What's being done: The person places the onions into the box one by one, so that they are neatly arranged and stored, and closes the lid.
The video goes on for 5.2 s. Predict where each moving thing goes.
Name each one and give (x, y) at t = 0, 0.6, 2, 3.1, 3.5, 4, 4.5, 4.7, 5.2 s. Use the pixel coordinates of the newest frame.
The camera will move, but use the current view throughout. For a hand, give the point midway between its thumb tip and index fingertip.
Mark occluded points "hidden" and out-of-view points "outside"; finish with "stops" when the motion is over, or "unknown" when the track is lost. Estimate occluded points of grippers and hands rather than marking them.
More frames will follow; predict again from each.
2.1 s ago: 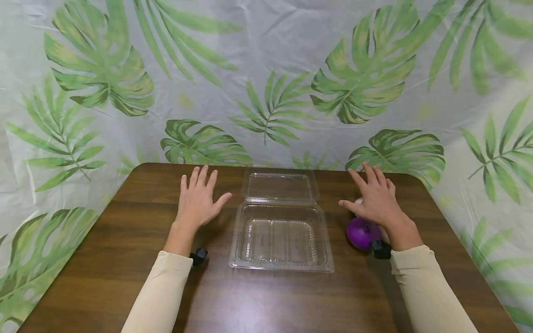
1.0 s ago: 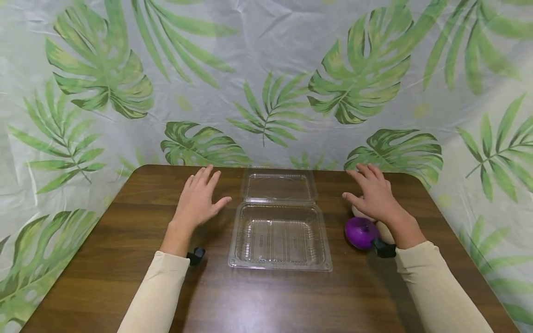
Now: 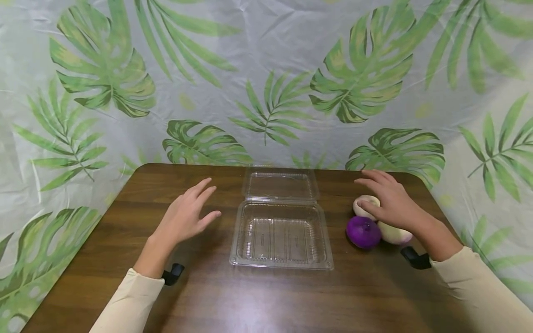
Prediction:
left hand: (222, 200) (238, 216) (247, 226) stops
right hand: (358, 193) (357, 198) (378, 190) (412, 213) (412, 218) (397, 222) (393, 225) stops

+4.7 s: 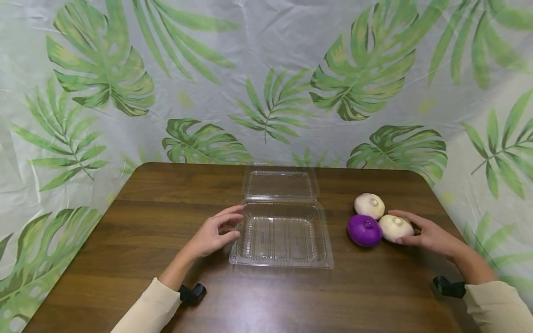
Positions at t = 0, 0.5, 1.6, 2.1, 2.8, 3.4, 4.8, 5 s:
cream-white onion: (396, 228) (397, 229) (413, 219) (418, 210) (410, 194) (393, 188) (338, 193) (327, 196)
right hand: (394, 224) (394, 224) (411, 214) (416, 204) (407, 189) (393, 185) (337, 192) (325, 196)

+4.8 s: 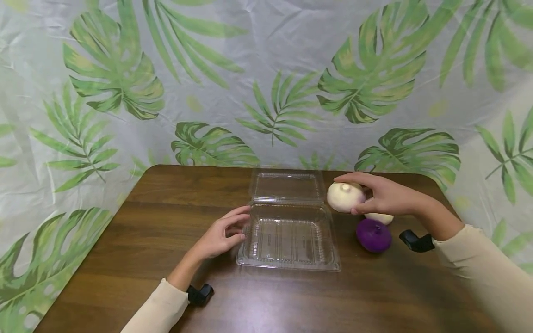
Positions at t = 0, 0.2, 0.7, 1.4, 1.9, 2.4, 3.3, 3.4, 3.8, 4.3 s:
cream-white onion: (346, 196) (334, 200) (318, 203) (288, 213) (281, 218) (275, 222) (271, 229) (271, 229) (269, 226) (268, 226)
right hand: (344, 195) (332, 199) (316, 201) (287, 211) (281, 215) (277, 219) (273, 227) stops

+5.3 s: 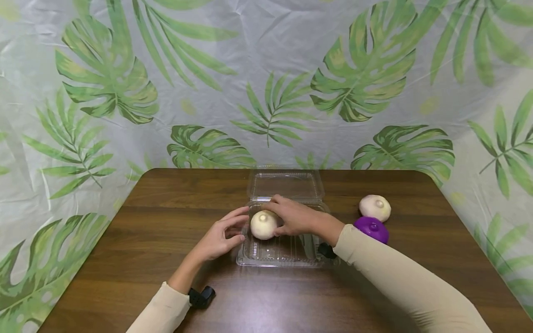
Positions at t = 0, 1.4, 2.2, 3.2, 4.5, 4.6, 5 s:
right hand: (270, 220) (352, 182) (381, 181) (385, 200) (374, 207) stops

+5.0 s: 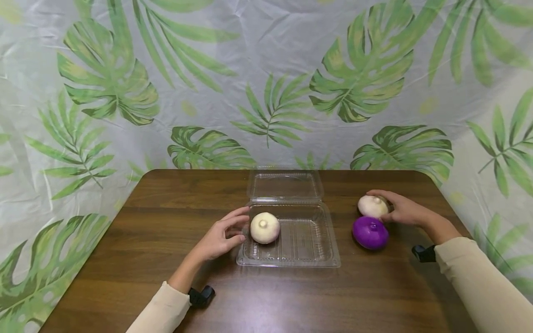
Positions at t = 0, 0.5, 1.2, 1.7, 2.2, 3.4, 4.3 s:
pinkish-white onion: (373, 207) (374, 206) (388, 198) (400, 193) (396, 190) (364, 189) (327, 201)
right hand: (374, 206) (375, 205) (388, 197) (401, 193) (397, 190) (366, 188) (330, 200)

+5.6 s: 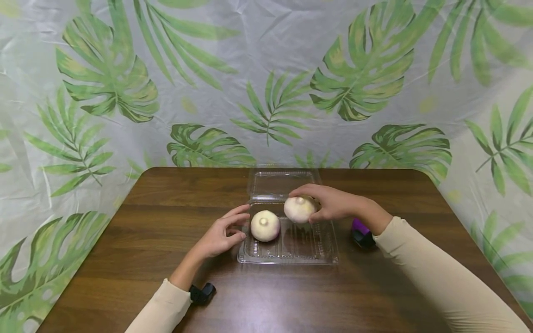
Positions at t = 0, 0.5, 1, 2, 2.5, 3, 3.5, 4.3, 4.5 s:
pinkish-white onion: (300, 209) (301, 211) (300, 217) (297, 229) (297, 236) (295, 239) (294, 242) stops
right hand: (303, 207) (304, 209) (303, 215) (301, 226) (300, 233) (298, 236) stops

